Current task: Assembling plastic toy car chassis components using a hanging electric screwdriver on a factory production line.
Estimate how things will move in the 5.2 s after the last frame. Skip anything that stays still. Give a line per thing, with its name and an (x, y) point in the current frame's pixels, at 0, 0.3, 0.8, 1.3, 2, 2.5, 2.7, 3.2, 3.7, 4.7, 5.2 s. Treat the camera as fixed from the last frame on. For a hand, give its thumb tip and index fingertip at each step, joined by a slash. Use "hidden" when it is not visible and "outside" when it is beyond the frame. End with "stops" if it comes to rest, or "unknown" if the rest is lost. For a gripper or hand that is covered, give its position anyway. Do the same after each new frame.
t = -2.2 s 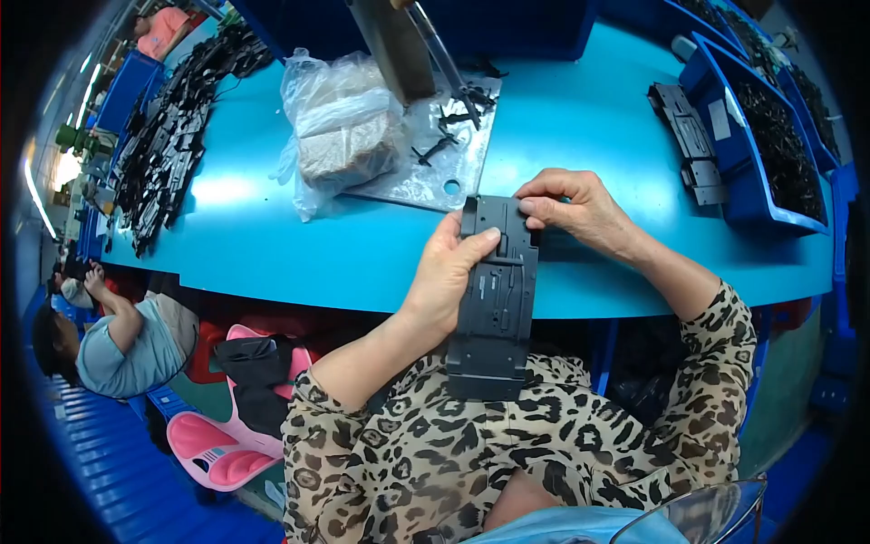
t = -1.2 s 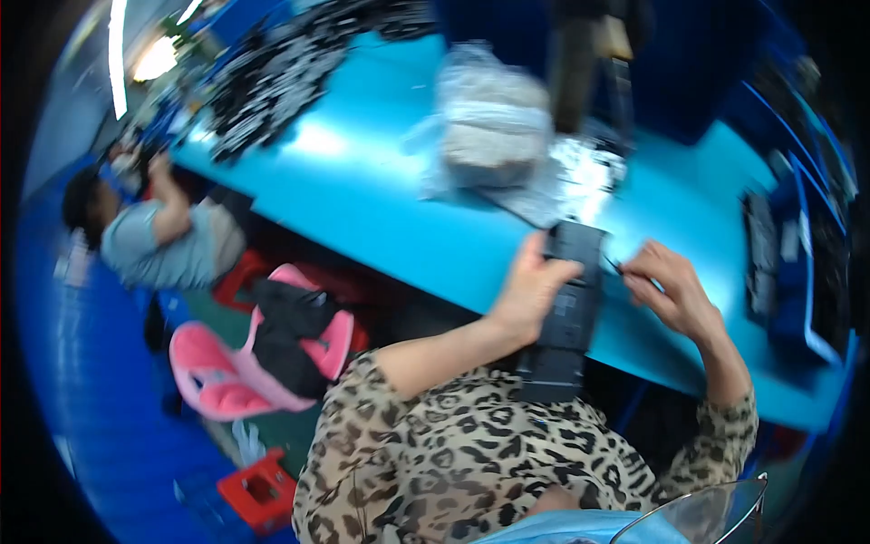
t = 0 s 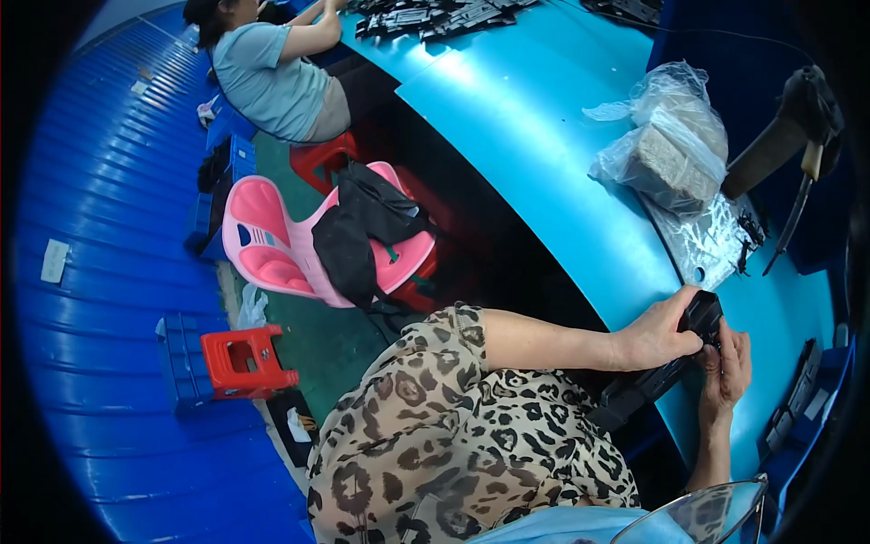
left hand: (699, 340)/(704, 308) (700, 341)/(707, 303) (705, 325)/(710, 311) (699, 312)/(700, 309) (699, 309)/(709, 315) (697, 313)/(709, 319) (696, 314)/(708, 317) (696, 318)/(708, 317) (698, 318)/(702, 313) (695, 322)/(700, 315) (700, 325)/(703, 320)
right hand: (710, 345)/(722, 319) (710, 343)/(723, 314) (717, 347)/(728, 325) (712, 344)/(719, 326) (709, 340)/(724, 328) (707, 343)/(718, 329) (706, 342)/(718, 329) (701, 350)/(718, 334) (707, 352)/(726, 329) (697, 347)/(712, 327) (687, 360)/(717, 323)

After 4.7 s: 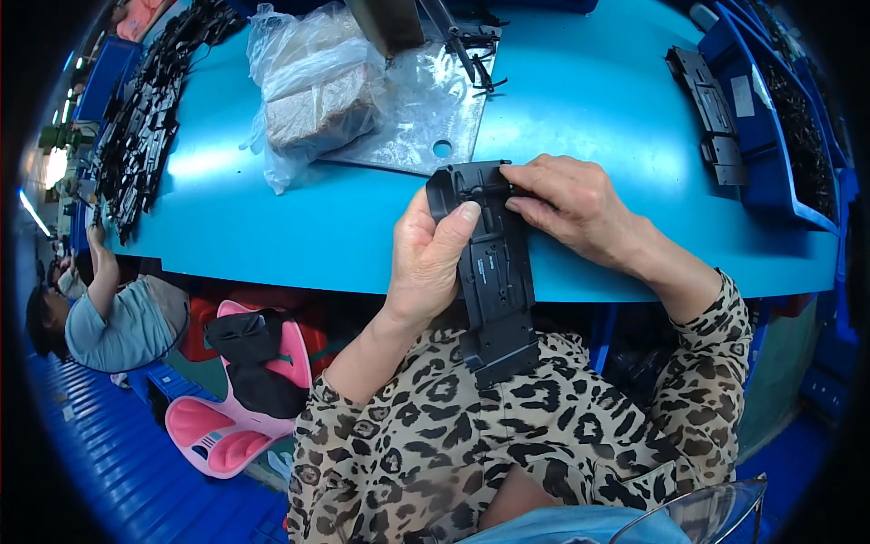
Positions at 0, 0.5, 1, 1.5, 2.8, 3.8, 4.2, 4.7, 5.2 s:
black plastic toy car chassis: (489, 272) (499, 277) (546, 239) (539, 220) (503, 217) stops
left hand: (472, 203)/(480, 184) (478, 200)/(486, 186) (473, 165)/(454, 145) (458, 150)/(475, 140) (418, 115)/(441, 117) unknown
right hand: (519, 209)/(509, 177) (502, 245)/(498, 175) (545, 144)/(514, 154) (544, 106)/(516, 133) (527, 97)/(529, 112) (512, 94)/(509, 102) (514, 89)/(504, 99) (515, 90)/(501, 101) (524, 99)/(501, 102)

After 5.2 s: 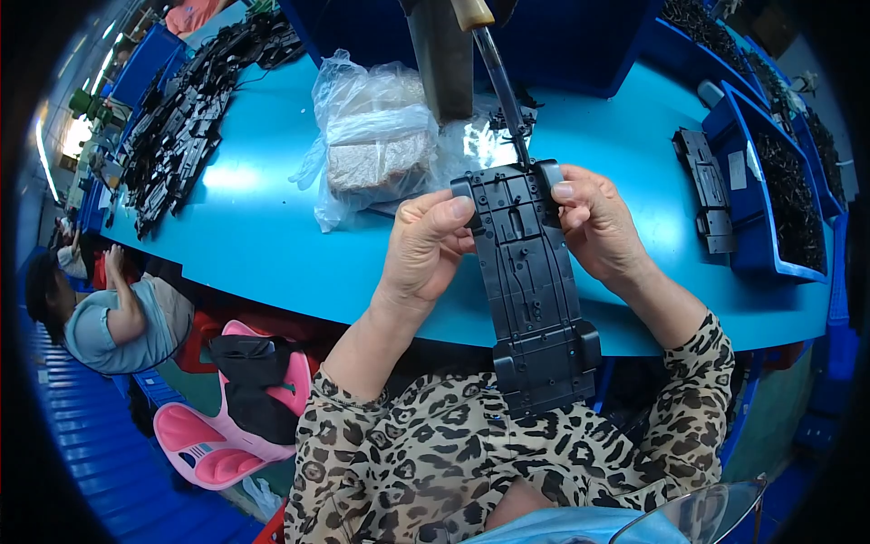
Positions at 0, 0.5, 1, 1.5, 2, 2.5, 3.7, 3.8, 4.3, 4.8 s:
black plastic toy car chassis: (530, 286) (529, 286) (532, 282) (529, 289) (523, 278) (511, 261) stops
left hand: (465, 199)/(487, 196) (472, 208)/(484, 206) (482, 216)/(496, 199) (471, 202)/(490, 186) (466, 197)/(482, 192) (456, 160)/(468, 161) (447, 151)/(457, 154) stops
right hand: (560, 188)/(540, 187) (563, 191)/(538, 188) (564, 192)/(540, 189) (561, 187)/(542, 186) (550, 185)/(535, 188) (545, 163)/(554, 179) unknown

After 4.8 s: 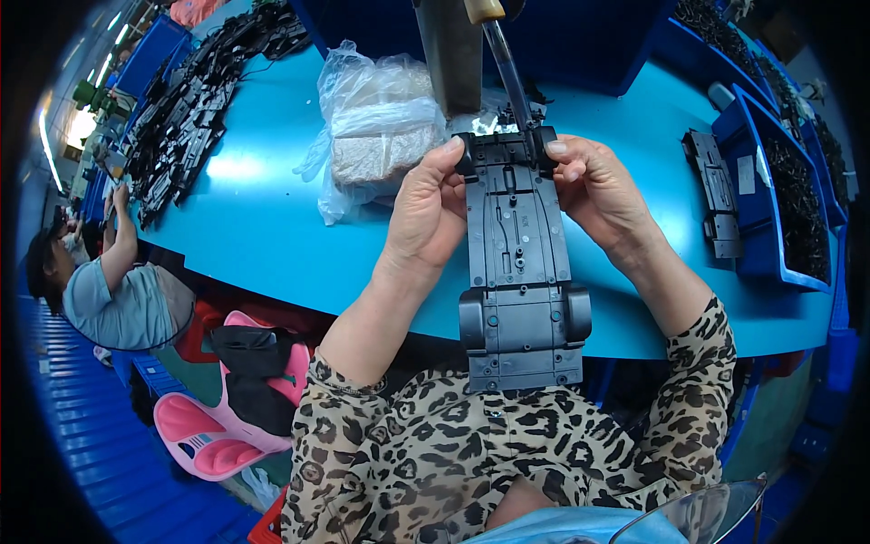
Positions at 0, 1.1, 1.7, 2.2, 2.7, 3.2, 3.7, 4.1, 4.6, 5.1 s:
black plastic toy car chassis: (518, 254) (514, 254) (525, 249) (563, 286) stops
left hand: (454, 145)/(465, 147) (454, 144)/(466, 148) (458, 148)/(476, 155) (503, 181)/(528, 191) (499, 175)/(525, 181) stops
right hand: (554, 143)/(556, 156) (556, 144)/(559, 160) (555, 148)/(559, 159) (599, 184)/(613, 204) (603, 180)/(616, 202) (606, 176)/(622, 203) (608, 175)/(621, 203) (608, 176)/(618, 201) (610, 178)/(613, 200) (609, 179)/(607, 199)

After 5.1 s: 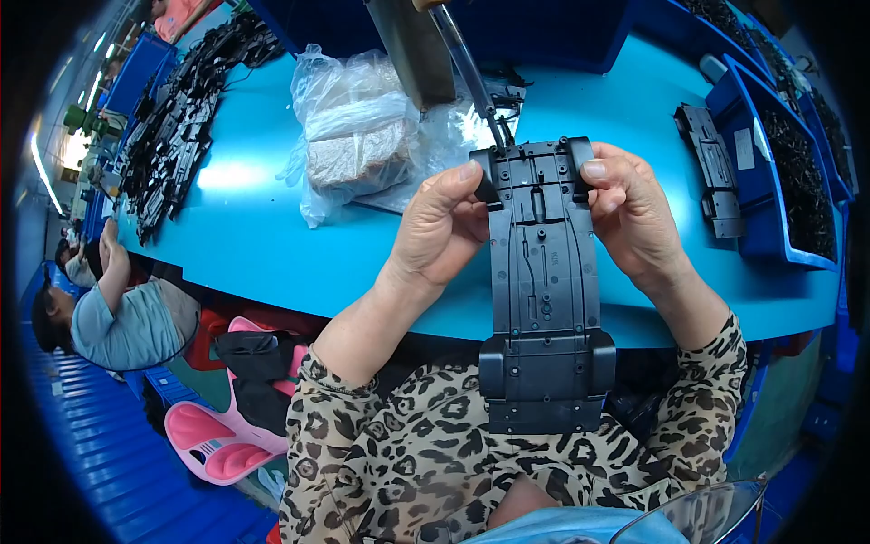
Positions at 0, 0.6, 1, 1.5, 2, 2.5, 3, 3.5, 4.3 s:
black plastic toy car chassis: (544, 282) (546, 279) (563, 270) (566, 256) (549, 253) (550, 241) (557, 239) stops
left hand: (467, 161)/(500, 166) (478, 162)/(494, 170) (481, 150)/(503, 169) (489, 153)/(510, 169) (475, 143)/(493, 150) (468, 133)/(490, 138) (467, 126)/(491, 128) stops
right hand: (588, 161)/(588, 182) (592, 156)/(588, 164) (602, 147)/(579, 143) (588, 142)/(586, 148) (576, 139)/(598, 161) (575, 130)/(594, 153) (579, 129)/(577, 128) (578, 127)/(580, 128) (578, 127)/(590, 136)

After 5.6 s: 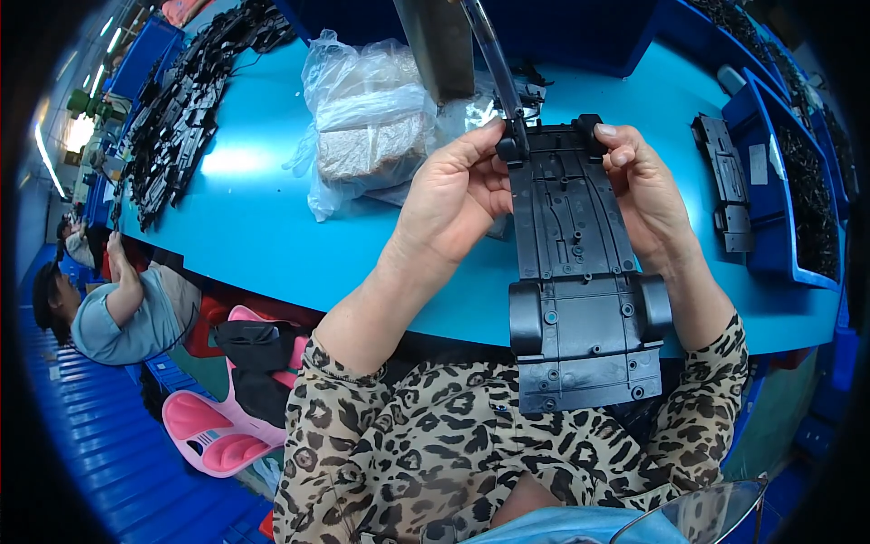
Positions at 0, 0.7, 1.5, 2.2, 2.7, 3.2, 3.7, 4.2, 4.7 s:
black plastic toy car chassis: (579, 256) (577, 257) (575, 258) (556, 260) (371, 264) (215, 140) stops
black plastic toy car chassis: (725, 181) (725, 181) (725, 181) (725, 181) (725, 181) (725, 181) (725, 167) (672, 190) (526, 274)
left hand: (483, 121)/(510, 128) (481, 121)/(508, 128) (483, 118)/(510, 125) (483, 144)/(502, 161) (288, 199)/(296, 199) (212, 177)/(231, 165) (293, 173)/(310, 158) (453, 230)/(482, 239) (485, 225)/(503, 214)
right hand: (603, 132)/(618, 143) (606, 136)/(616, 143) (610, 127)/(620, 145) (589, 144)/(607, 171) (566, 174)/(550, 180) (573, 187)/(558, 192) (719, 200)/(742, 174) (684, 264)/(722, 211) (555, 310)/(566, 248)

